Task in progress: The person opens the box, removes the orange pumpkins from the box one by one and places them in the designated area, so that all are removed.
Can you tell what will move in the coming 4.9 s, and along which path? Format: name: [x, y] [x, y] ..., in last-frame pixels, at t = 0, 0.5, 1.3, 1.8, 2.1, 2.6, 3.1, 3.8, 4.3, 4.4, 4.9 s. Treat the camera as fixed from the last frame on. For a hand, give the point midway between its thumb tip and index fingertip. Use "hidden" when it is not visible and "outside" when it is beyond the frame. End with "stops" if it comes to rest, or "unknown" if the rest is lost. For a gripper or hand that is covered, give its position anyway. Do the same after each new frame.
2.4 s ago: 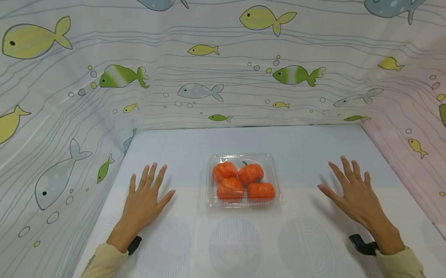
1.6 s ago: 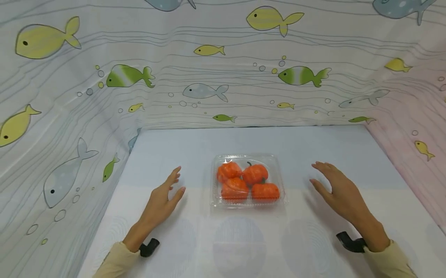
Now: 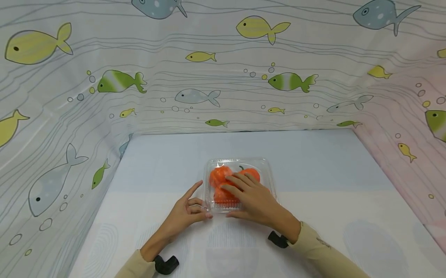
right hand: [220, 203] [219, 199] [221, 195] stops

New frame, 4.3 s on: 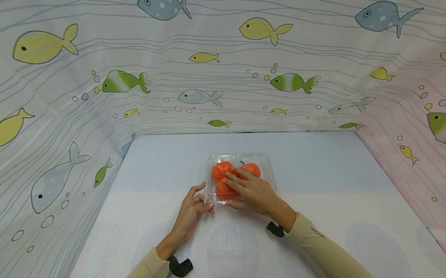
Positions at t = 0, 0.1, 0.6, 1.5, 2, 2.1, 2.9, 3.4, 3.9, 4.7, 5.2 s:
right hand: [222, 194] [222, 194] [222, 194] [241, 192] [254, 193] [254, 193] [259, 191] [262, 180] [264, 173] [273, 160] [275, 148]

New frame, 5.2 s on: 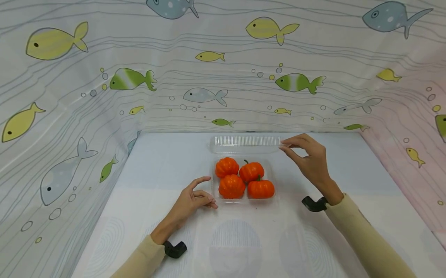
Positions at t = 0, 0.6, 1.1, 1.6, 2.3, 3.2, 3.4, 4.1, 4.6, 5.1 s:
right hand: [279, 147] [279, 130] [277, 125] [276, 128] [266, 137] [264, 144] [263, 145] [263, 148] [263, 148] [267, 150]

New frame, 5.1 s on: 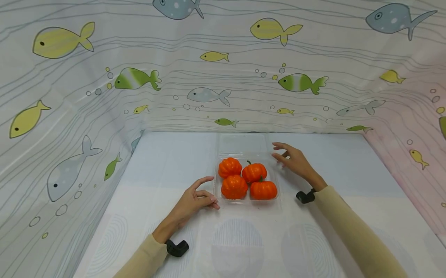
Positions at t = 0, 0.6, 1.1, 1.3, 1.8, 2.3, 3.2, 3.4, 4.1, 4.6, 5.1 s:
left hand: [209, 189] [209, 188] [209, 189] [209, 188] [208, 188] [211, 180] [231, 183] [233, 185] [232, 189] [236, 186] [237, 185]
right hand: [269, 150] [271, 166] [275, 180] [275, 184] [275, 188] stops

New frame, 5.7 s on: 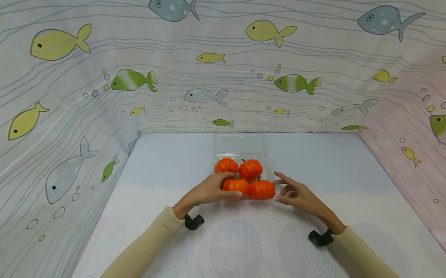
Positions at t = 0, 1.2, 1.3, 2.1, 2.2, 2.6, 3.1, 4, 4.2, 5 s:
small orange pumpkin: [236, 187] [228, 182] [227, 180] [210, 177] [208, 177] [197, 174] [184, 172] [167, 166] [165, 164] [156, 159]
left hand: [234, 185] [227, 183] [225, 181] [209, 178] [207, 177] [196, 174] [182, 172] [163, 165] [161, 164] [150, 157]

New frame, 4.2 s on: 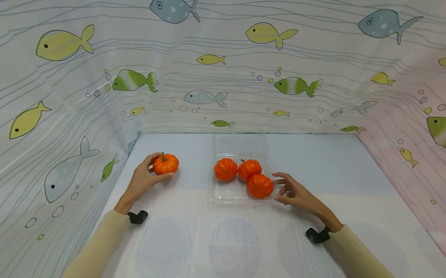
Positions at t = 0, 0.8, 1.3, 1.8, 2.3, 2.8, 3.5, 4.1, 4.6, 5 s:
small orange pumpkin: [166, 164] [156, 160] [153, 161] stops
left hand: [162, 164] [150, 157] [149, 159] [148, 158] [147, 157] [146, 154] [170, 154] [207, 165] [232, 175] [247, 185]

